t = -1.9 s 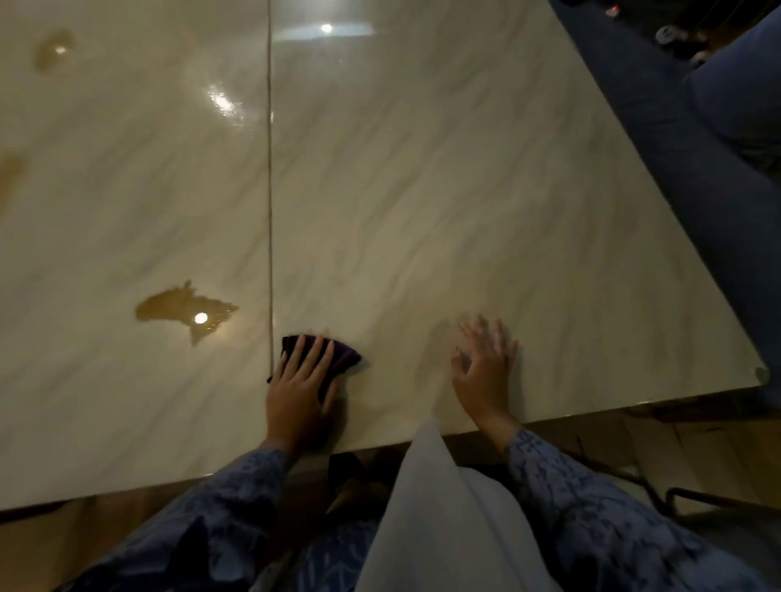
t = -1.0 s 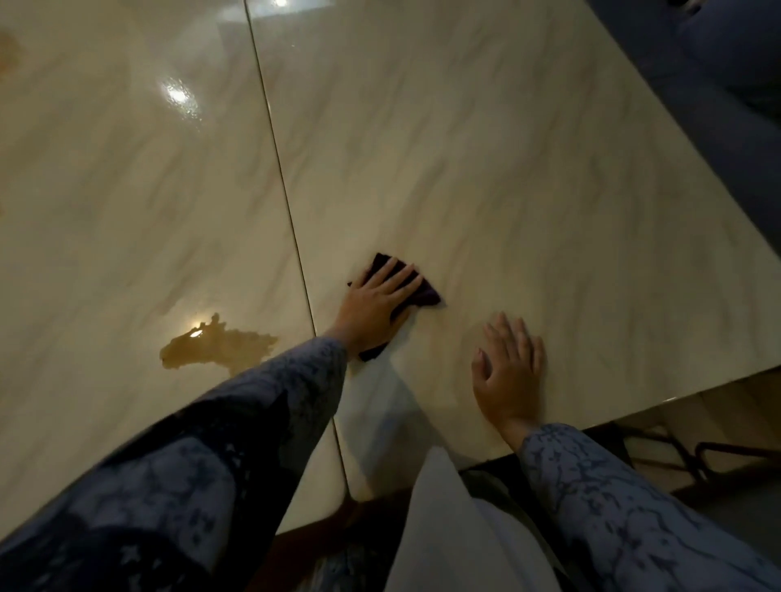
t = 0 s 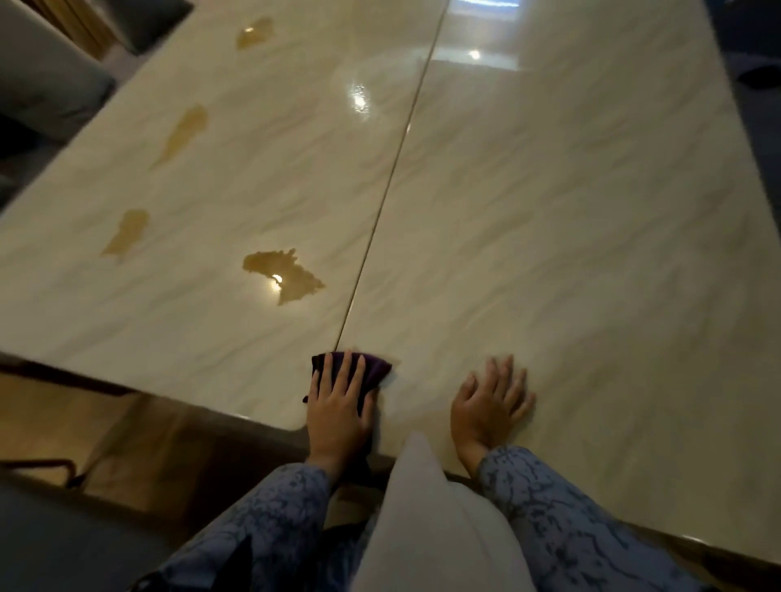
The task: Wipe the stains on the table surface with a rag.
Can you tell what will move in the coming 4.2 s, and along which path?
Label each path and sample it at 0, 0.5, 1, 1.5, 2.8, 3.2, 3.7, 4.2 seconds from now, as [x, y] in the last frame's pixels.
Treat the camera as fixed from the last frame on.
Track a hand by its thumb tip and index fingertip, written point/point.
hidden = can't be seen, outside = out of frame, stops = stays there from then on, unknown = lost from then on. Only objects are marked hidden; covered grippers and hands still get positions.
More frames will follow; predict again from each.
dark purple rag: [349, 382] [301, 373] [314, 337] [239, 261] [233, 311] [232, 309] [251, 307] [303, 280]
left hand: [370, 393]/[360, 362] [308, 394]/[316, 358] [313, 354]/[338, 341] [247, 263]/[256, 246] [256, 302]/[254, 282] [197, 307]/[205, 278] [83, 273]/[82, 251] [72, 270]/[77, 249]
right hand: [473, 377]/[489, 363] [417, 360]/[436, 336] [372, 312]/[406, 302] [372, 312]/[406, 300] [349, 323]/[385, 299] [213, 321]/[242, 285] [232, 314]/[250, 292] [286, 275]/[315, 270]

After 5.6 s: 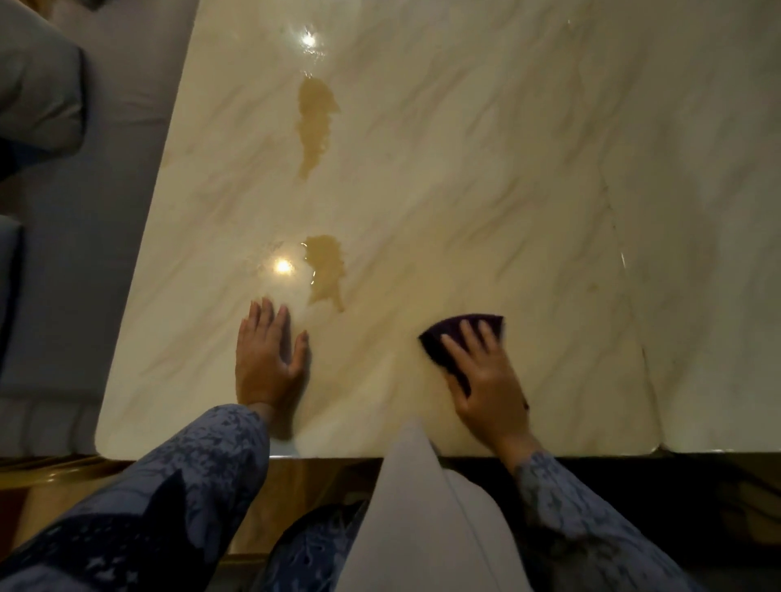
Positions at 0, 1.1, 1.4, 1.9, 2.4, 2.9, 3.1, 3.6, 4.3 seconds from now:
dark purple rag: [469, 349] [596, 393] [588, 397] [318, 355] [242, 371] [428, 341] [387, 297] [303, 232] [279, 382]
left hand: [302, 334]/[281, 304] [311, 405]/[291, 362] [214, 380]/[186, 359] [146, 361]/[146, 327] [139, 363]/[144, 333] [146, 307]/[161, 283] [162, 274]/[180, 247] [195, 231]/[206, 209] [196, 233]/[206, 210]
right hand: [452, 371]/[449, 336] [574, 407]/[580, 376] [554, 394]/[581, 379] [277, 356]/[310, 336] [232, 404]/[227, 362] [410, 339]/[431, 328] [368, 294]/[395, 288] [277, 231]/[303, 219] [246, 367]/[285, 365]

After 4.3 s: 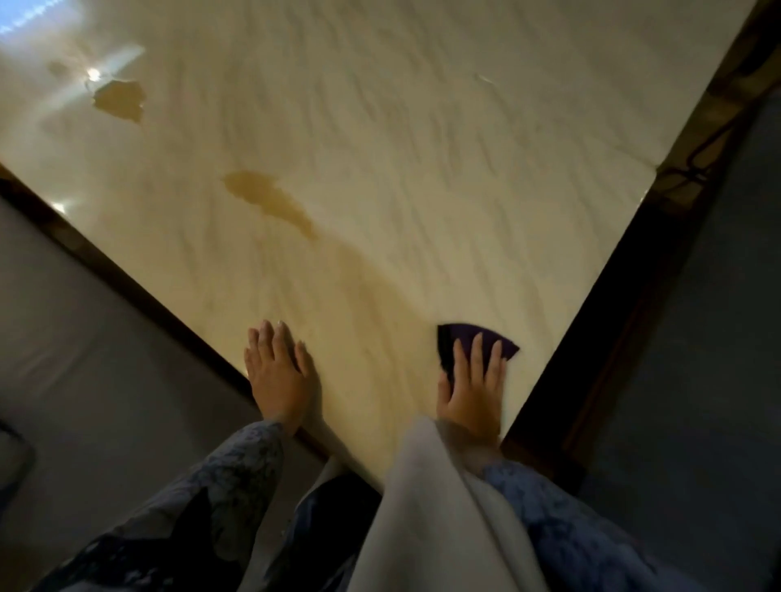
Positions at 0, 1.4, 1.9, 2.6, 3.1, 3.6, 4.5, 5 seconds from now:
dark purple rag: [473, 356] [487, 377] [393, 313] [428, 443] [276, 313] [273, 295] [211, 170] [376, 143]
left hand: [296, 346]/[277, 328] [298, 280]/[313, 261] [294, 278]/[310, 264] [278, 282]/[307, 264] [226, 244]/[252, 228] [162, 168]/[192, 154] [161, 146]/[183, 141] [249, 103]/[260, 95]
right hand: [445, 374]/[459, 347] [461, 375]/[480, 354] [365, 306]/[387, 290] [410, 416]/[442, 426] [248, 300]/[279, 293] [260, 278]/[290, 286] [189, 172]/[211, 154] [353, 136]/[380, 137]

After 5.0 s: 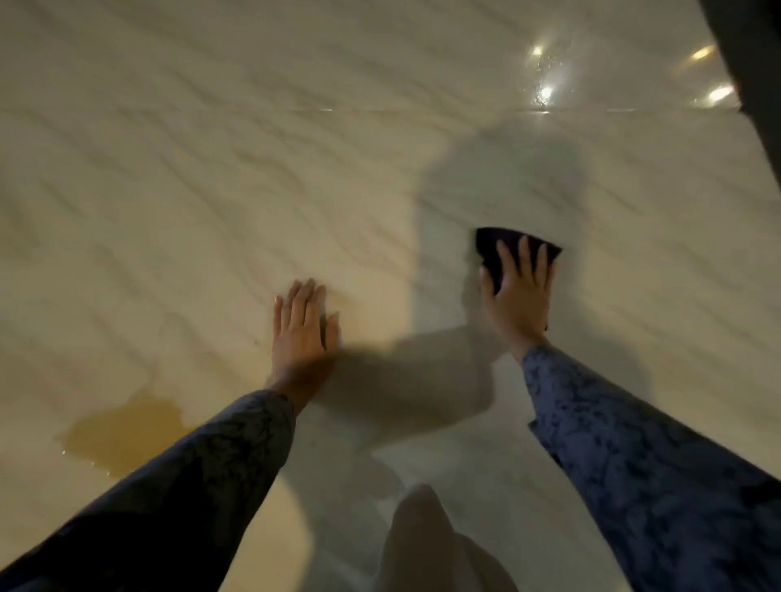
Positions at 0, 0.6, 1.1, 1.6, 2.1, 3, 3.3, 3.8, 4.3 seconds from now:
dark purple rag: [516, 264] [365, 221] [552, 199] [298, 212] [432, 167] [404, 313] [292, 378] [441, 429] [301, 520]
left hand: [332, 317]/[320, 292] [319, 312]/[315, 281] [321, 315]/[310, 286] [320, 314]/[301, 286] [323, 318]/[301, 287] [270, 477]/[274, 434] [237, 513]/[239, 465] [241, 508]/[244, 466] [229, 513]/[245, 470]
right hand: [485, 272]/[501, 250] [346, 245]/[346, 218] [520, 196]/[546, 185] [283, 240]/[274, 209] [401, 169]/[421, 150] [373, 320]/[385, 290] [278, 410]/[263, 376] [414, 431]/[436, 404] [280, 554]/[280, 504]

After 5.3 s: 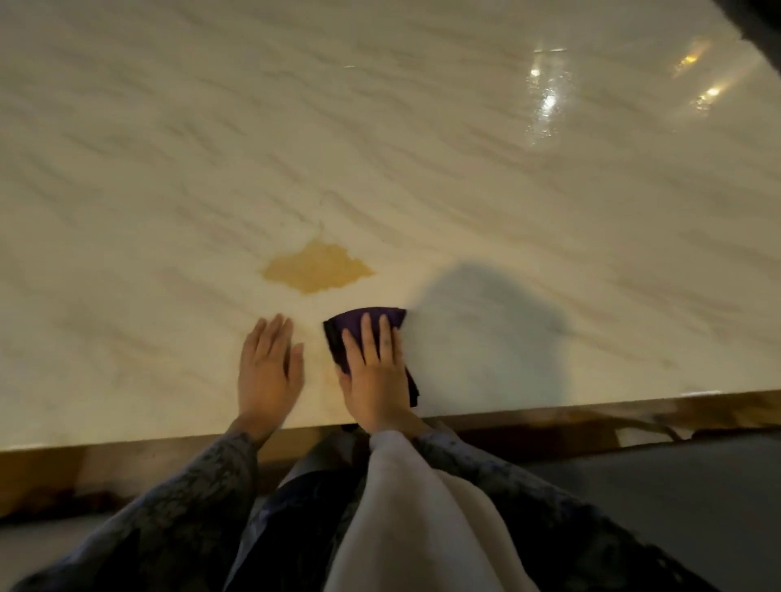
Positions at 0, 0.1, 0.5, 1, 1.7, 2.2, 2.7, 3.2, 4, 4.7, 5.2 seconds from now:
dark purple rag: [369, 347] [351, 348] [443, 293] [469, 270] [243, 267] [343, 210] [187, 237] [311, 206] [228, 169] [279, 85] [252, 144]
left hand: [295, 346]/[286, 324] [284, 357]/[270, 332] [281, 360]/[269, 338] [227, 305]/[222, 290] [150, 270]/[163, 251] [145, 268]/[160, 253] [134, 263]/[141, 245] [167, 202]/[165, 187] [172, 176]/[175, 162] [175, 179]/[177, 160] [160, 170]/[158, 161]
right hand: [342, 373]/[349, 333] [332, 381]/[334, 340] [425, 309]/[431, 284] [449, 268]/[466, 260] [211, 275]/[229, 254] [316, 202]/[346, 197] [170, 237]/[181, 230] [281, 215]/[310, 199] [212, 187]/[213, 164] [251, 93]/[273, 76] [230, 149]/[250, 134]

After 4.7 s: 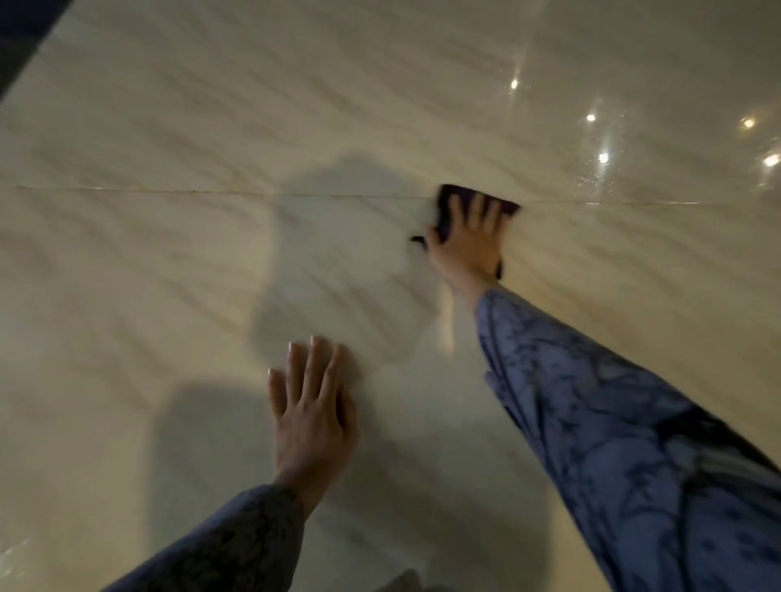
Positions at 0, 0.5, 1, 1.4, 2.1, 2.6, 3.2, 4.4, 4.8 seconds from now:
dark purple rag: [471, 223] [456, 338] [262, 506] outside outside outside outside outside outside
left hand: [342, 393]/[338, 349] [328, 389]/[309, 349] [148, 509]/[173, 459] [93, 554]/[119, 495] [84, 552]/[116, 499] [87, 556]/[120, 497] outside/[115, 513] outside outside
right hand: [431, 232]/[458, 205] [424, 345]/[443, 312] [217, 540]/[241, 480] outside outside outside outside outside outside

